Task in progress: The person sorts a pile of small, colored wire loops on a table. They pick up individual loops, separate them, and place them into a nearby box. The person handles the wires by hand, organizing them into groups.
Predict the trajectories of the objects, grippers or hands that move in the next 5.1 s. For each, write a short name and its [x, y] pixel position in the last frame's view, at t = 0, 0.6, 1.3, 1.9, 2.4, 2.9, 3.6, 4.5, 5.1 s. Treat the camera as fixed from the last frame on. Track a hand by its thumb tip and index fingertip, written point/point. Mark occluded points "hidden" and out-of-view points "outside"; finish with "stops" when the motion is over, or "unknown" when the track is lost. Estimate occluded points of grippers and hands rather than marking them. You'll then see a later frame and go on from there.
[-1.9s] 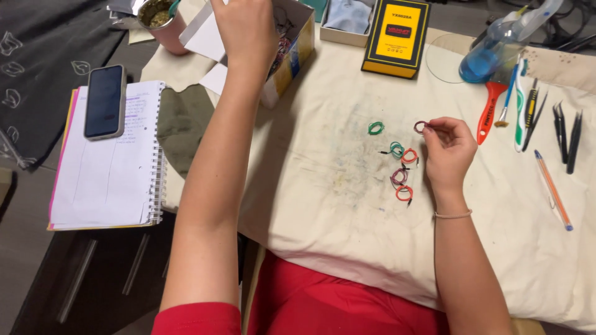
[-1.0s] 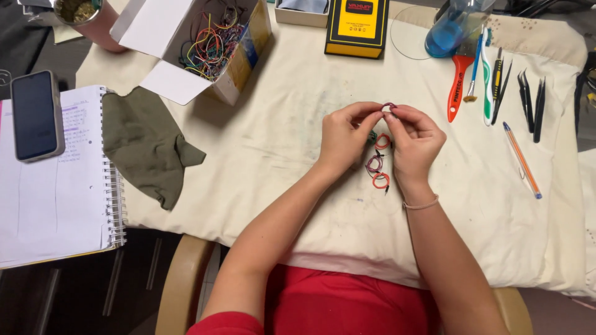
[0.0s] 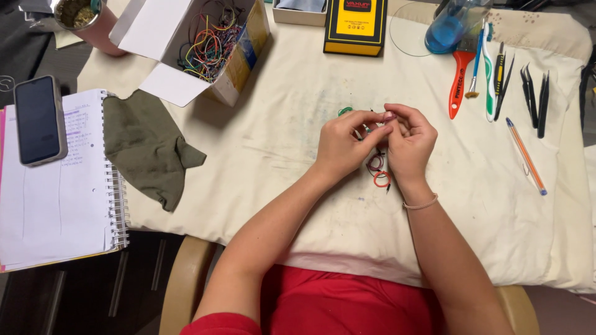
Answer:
brown jumper wire: [384, 119] [378, 115] [377, 119] [378, 120] [385, 114] [381, 118] [376, 115] [360, 111] [377, 117]
left hand: [384, 125]/[383, 117] [367, 120]/[367, 118] [368, 116]/[372, 118] [345, 106]/[340, 100] [335, 101]/[329, 91] [376, 119]/[371, 116] [357, 101]/[359, 103] [353, 102]/[350, 108] [361, 103]/[364, 109]
right hand: [390, 116]/[388, 106] [392, 117]/[396, 107] [378, 119]/[381, 111] [396, 124]/[384, 135] [396, 112]/[396, 102] [392, 112]/[388, 105] [399, 125]/[407, 109] [374, 126]/[373, 113] [390, 116]/[388, 117]

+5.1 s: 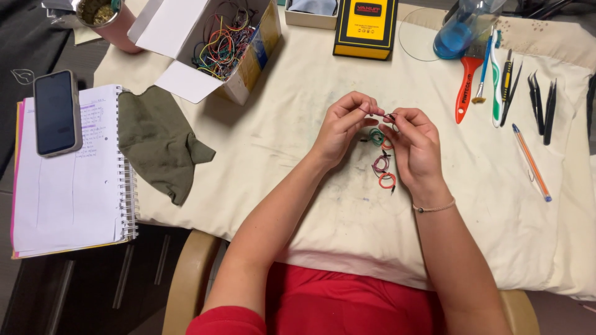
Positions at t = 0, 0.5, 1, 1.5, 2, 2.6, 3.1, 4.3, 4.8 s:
brown jumper wire: [385, 117] [378, 122] [382, 126] [374, 131] [379, 131] [390, 125] [368, 113] [331, 96] [363, 112]
left hand: [369, 103]/[371, 109] [381, 121]/[360, 128] [378, 120]/[374, 105] [364, 122]/[363, 125] [371, 123]/[369, 124] [381, 126]/[381, 109] [345, 96]/[350, 84] [333, 83]/[326, 84] [379, 111]/[366, 125]
right hand: [397, 117]/[395, 118] [374, 130]/[378, 122] [391, 120]/[386, 125] [372, 132]/[389, 120] [382, 123]/[381, 120] [394, 116]/[391, 116] [394, 117]/[392, 116] [422, 123]/[409, 119] [370, 131]/[370, 137]

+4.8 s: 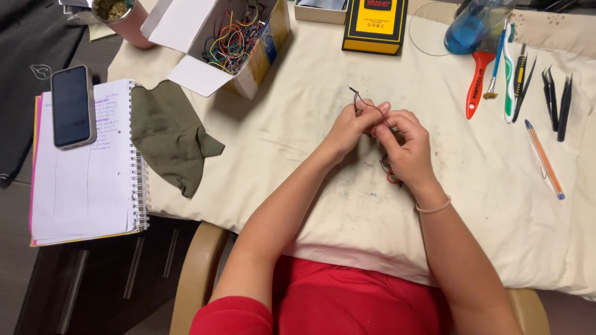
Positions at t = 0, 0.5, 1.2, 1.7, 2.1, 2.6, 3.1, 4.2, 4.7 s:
brown jumper wire: [371, 105] [401, 105] hidden hidden hidden hidden hidden hidden hidden
green jumper wire with black tips: [385, 132] [385, 132] [385, 132] [385, 132] [383, 129] [402, 108] [395, 113] [383, 113] [393, 101]
left hand: [387, 105]/[374, 119] [391, 118]/[387, 126] [233, 43]/[231, 36] [263, 41]/[248, 25] unknown
right hand: [378, 124]/[378, 131] [401, 113]/[392, 100] [419, 104]/[410, 104] [410, 117]/[406, 114] [385, 136]/[386, 127] [398, 114]/[405, 105] [391, 117]/[398, 105] [394, 118]/[395, 124] [457, 99]/[445, 119]

